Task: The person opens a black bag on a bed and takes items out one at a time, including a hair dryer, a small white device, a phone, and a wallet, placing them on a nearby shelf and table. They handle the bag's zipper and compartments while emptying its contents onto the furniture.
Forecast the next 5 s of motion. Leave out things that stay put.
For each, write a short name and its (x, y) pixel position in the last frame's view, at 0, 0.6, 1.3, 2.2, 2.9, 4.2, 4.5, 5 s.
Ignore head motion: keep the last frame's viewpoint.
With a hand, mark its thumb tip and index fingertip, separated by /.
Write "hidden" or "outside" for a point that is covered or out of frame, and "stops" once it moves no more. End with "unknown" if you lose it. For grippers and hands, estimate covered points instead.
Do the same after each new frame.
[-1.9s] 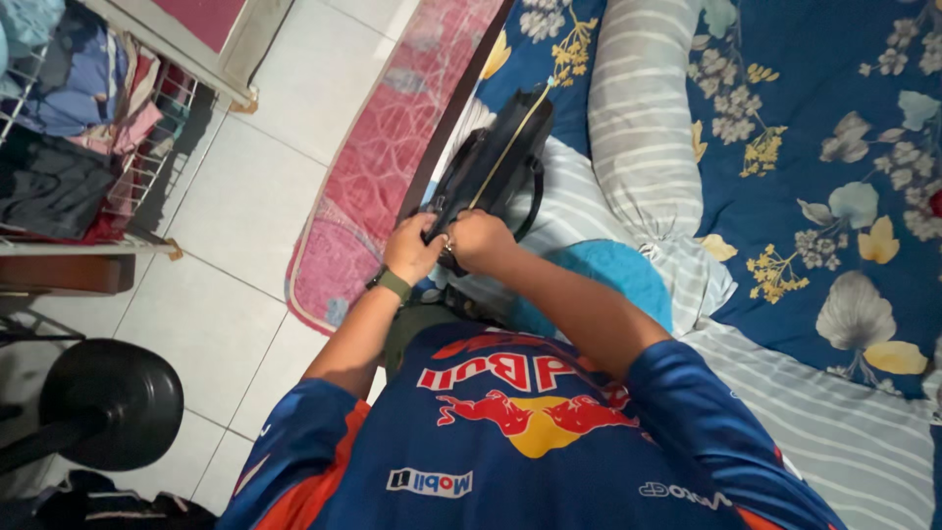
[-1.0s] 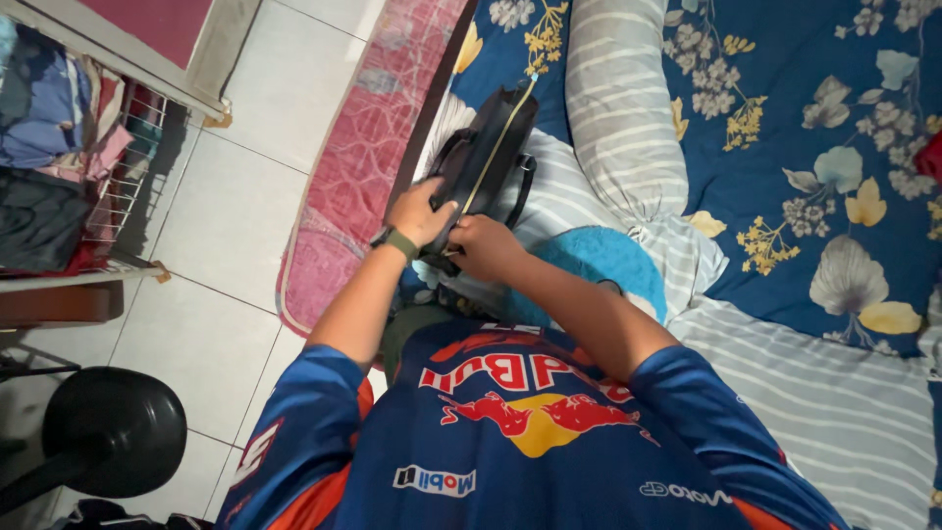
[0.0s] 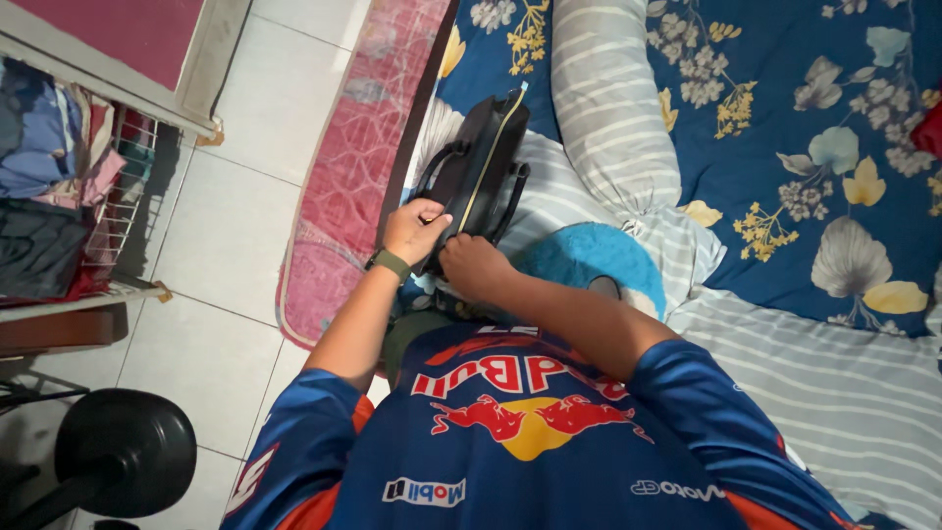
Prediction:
black handbag: (478, 174) (477, 176) (473, 178) (474, 187) (462, 180) (469, 181) (459, 182) (453, 184)
left hand: (447, 218)/(439, 209) (450, 219)/(442, 211) (446, 216)/(440, 209) (442, 219)/(438, 215) (414, 198)/(408, 189) (471, 205)/(437, 175) (453, 196)/(419, 170) (447, 199)/(414, 163)
right hand: (455, 274)/(456, 264) (460, 278)/(457, 272) (466, 240)/(462, 230) (523, 116)/(522, 104) (464, 197)/(472, 190) (490, 244)/(494, 238) (506, 246)/(509, 241) (515, 252)/(518, 248)

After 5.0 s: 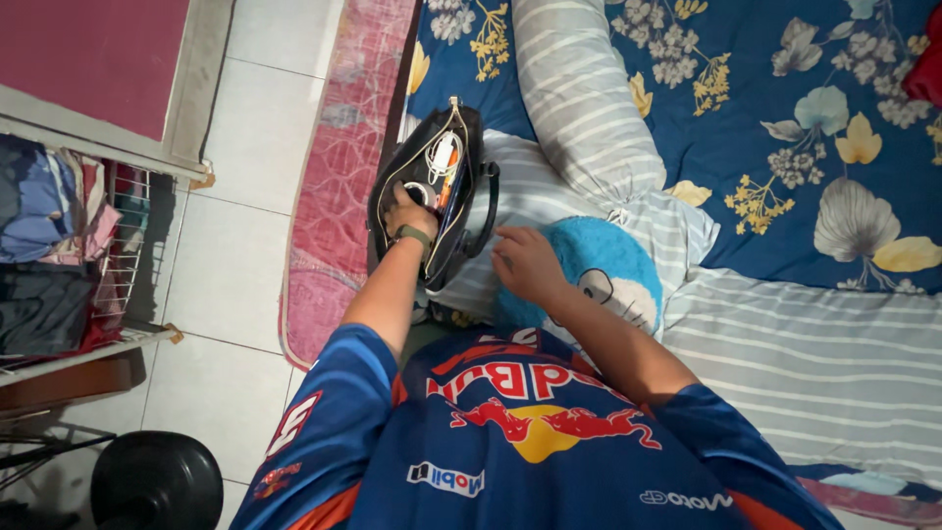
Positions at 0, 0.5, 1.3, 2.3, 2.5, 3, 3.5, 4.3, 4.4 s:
white handheld fan: (417, 196) (427, 195) (521, 206) (597, 244) (591, 246) (584, 246) (566, 244) (449, 344) (436, 337)
left hand: (429, 211)/(393, 180) (430, 207)/(408, 174) (514, 207)/(498, 181) (578, 288)/(568, 242) (571, 280)/(564, 241) (570, 304)/(558, 259) (566, 295)/(541, 260) (473, 341)/(471, 333) (458, 334)/(456, 326)
right hand: (495, 257)/(498, 252) (501, 244)/(505, 237) (522, 230)/(516, 214) (580, 268)/(595, 254) (580, 271)/(591, 252) (572, 268)/(581, 252) (556, 267)/(562, 257) (486, 259)/(480, 244) (473, 242)/(473, 240)

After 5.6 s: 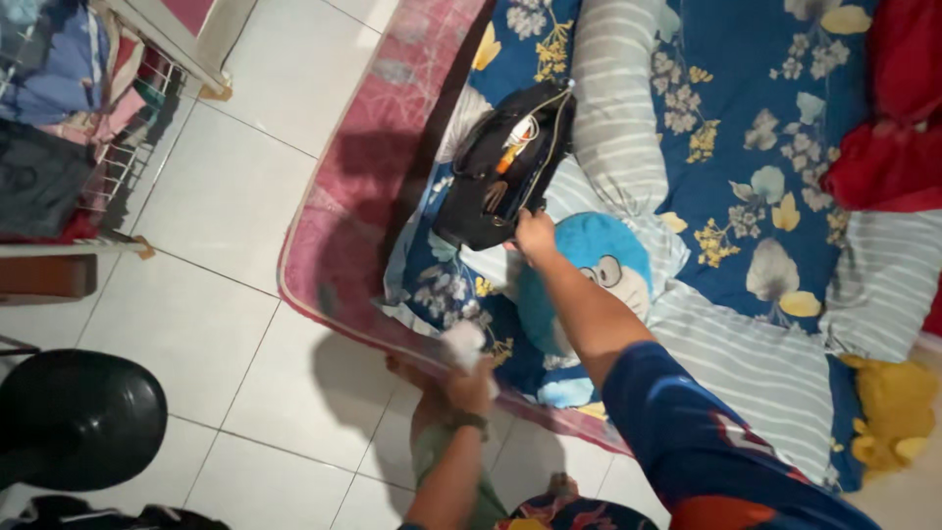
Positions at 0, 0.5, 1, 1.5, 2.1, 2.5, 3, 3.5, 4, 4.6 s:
black handbag: (508, 165) (579, 211) (647, 305) (635, 304) (639, 291) (647, 295) (615, 288) (641, 298) (627, 295) (651, 294)
white handheld fan: (467, 350) (472, 284) (582, 348) (563, 322) (570, 311) (575, 318) (558, 350) (588, 334) (577, 336) (584, 345)
left hand: (487, 355)/(467, 352) (509, 295)/(483, 287) (614, 367)/(579, 365) (579, 352)/(552, 340) (584, 343)/(560, 329) (601, 349)/(563, 338) (592, 373)/(562, 364) (623, 358)/(588, 351) (610, 359)/(572, 354) (614, 369)/(581, 362)
right hand: (522, 208)/(516, 213) (601, 281)/(597, 287) (614, 366)/(613, 370) (637, 334)/(632, 339) (651, 322)/(645, 311) (649, 327)/(650, 318) (647, 320)/(648, 298) (673, 336)/(686, 311) (667, 345)/(666, 329) (678, 348)/(691, 334)

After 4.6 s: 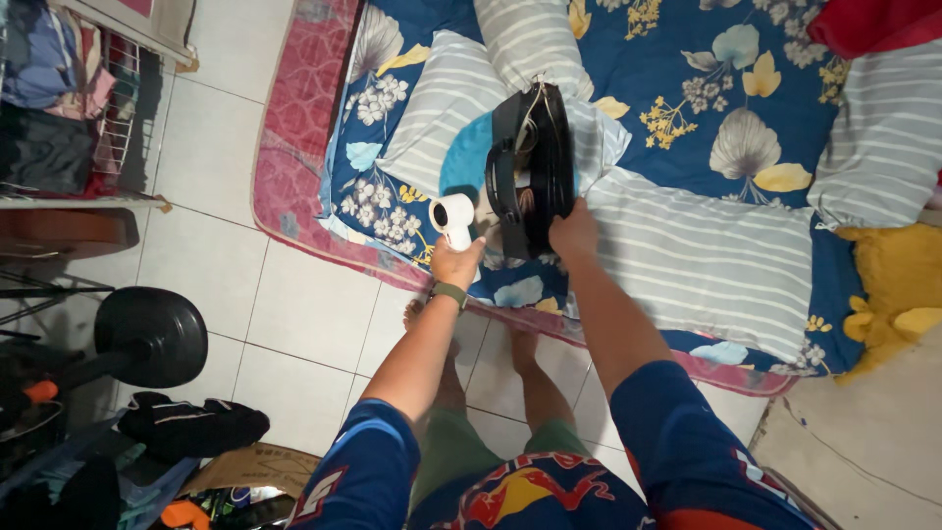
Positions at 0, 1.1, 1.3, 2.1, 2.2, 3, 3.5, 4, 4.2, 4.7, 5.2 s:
white handheld fan: (455, 221) (469, 344) (434, 406) outside outside outside outside outside outside outside outside
left hand: (483, 239)/(460, 238) (495, 359)/(491, 337) (470, 428)/(452, 397) outside outside outside outside outside outside outside outside
right hand: (558, 217)/(575, 204) (515, 309)/(479, 332) (466, 362)/(426, 392) outside outside outside outside outside outside outside outside

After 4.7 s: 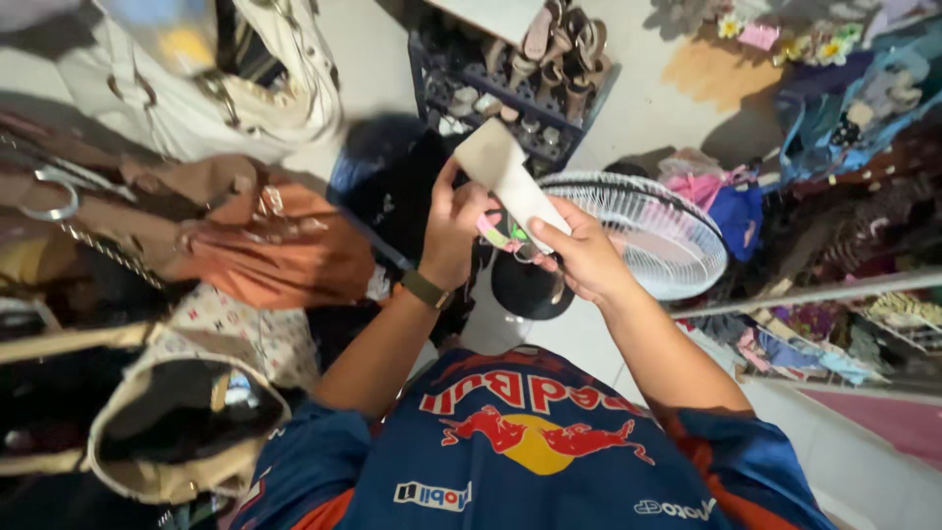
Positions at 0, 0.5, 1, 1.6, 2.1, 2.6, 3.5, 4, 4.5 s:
white handheld fan: (509, 181) (489, 75) outside outside outside outside outside outside hidden
left hand: (480, 196)/(468, 163) (463, 80)/(459, 70) outside outside (457, 8)/outside (477, 48)/(459, 28) (530, 145)/(523, 171) (616, 328)/(622, 326) outside
right hand: (534, 223)/(523, 206) (514, 114)/(512, 97) (504, 24)/(505, 11) (491, 1)/outside outside outside (544, 151)/(554, 124) (631, 339)/(637, 332) outside

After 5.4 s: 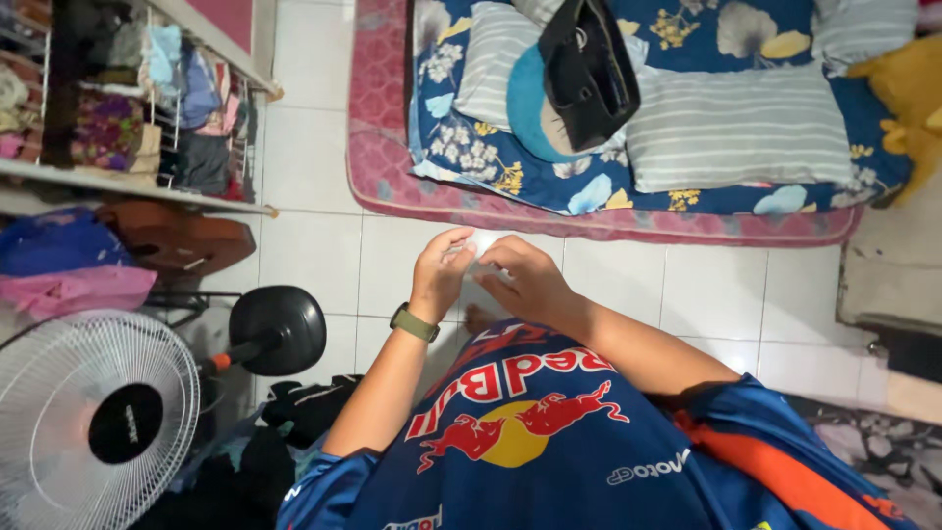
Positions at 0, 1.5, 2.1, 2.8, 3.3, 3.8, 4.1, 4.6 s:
black handbag: (587, 71) (590, 59) (584, 82) (586, 79) (597, 66) (597, 66) (573, 78) (566, 83)
white charger with cable: hidden (587, 24) hidden hidden (592, 48) (599, 64) (576, 92) (592, 95)
left hand: (472, 249)/(469, 231) (570, 67)/(565, 51) (555, 67)/(550, 52) (554, 75)/(547, 62) (563, 78)/(556, 66) (572, 94)/(564, 86) (561, 105)/(545, 105) (547, 115)/(539, 121)
right hand: (478, 280)/(482, 266) (592, 54)/(600, 42) (577, 51)/(577, 43) (568, 56)/(568, 62) (590, 58)/(596, 64) (589, 74)/(599, 80) (569, 105)/(579, 110) (583, 108)/(592, 111)

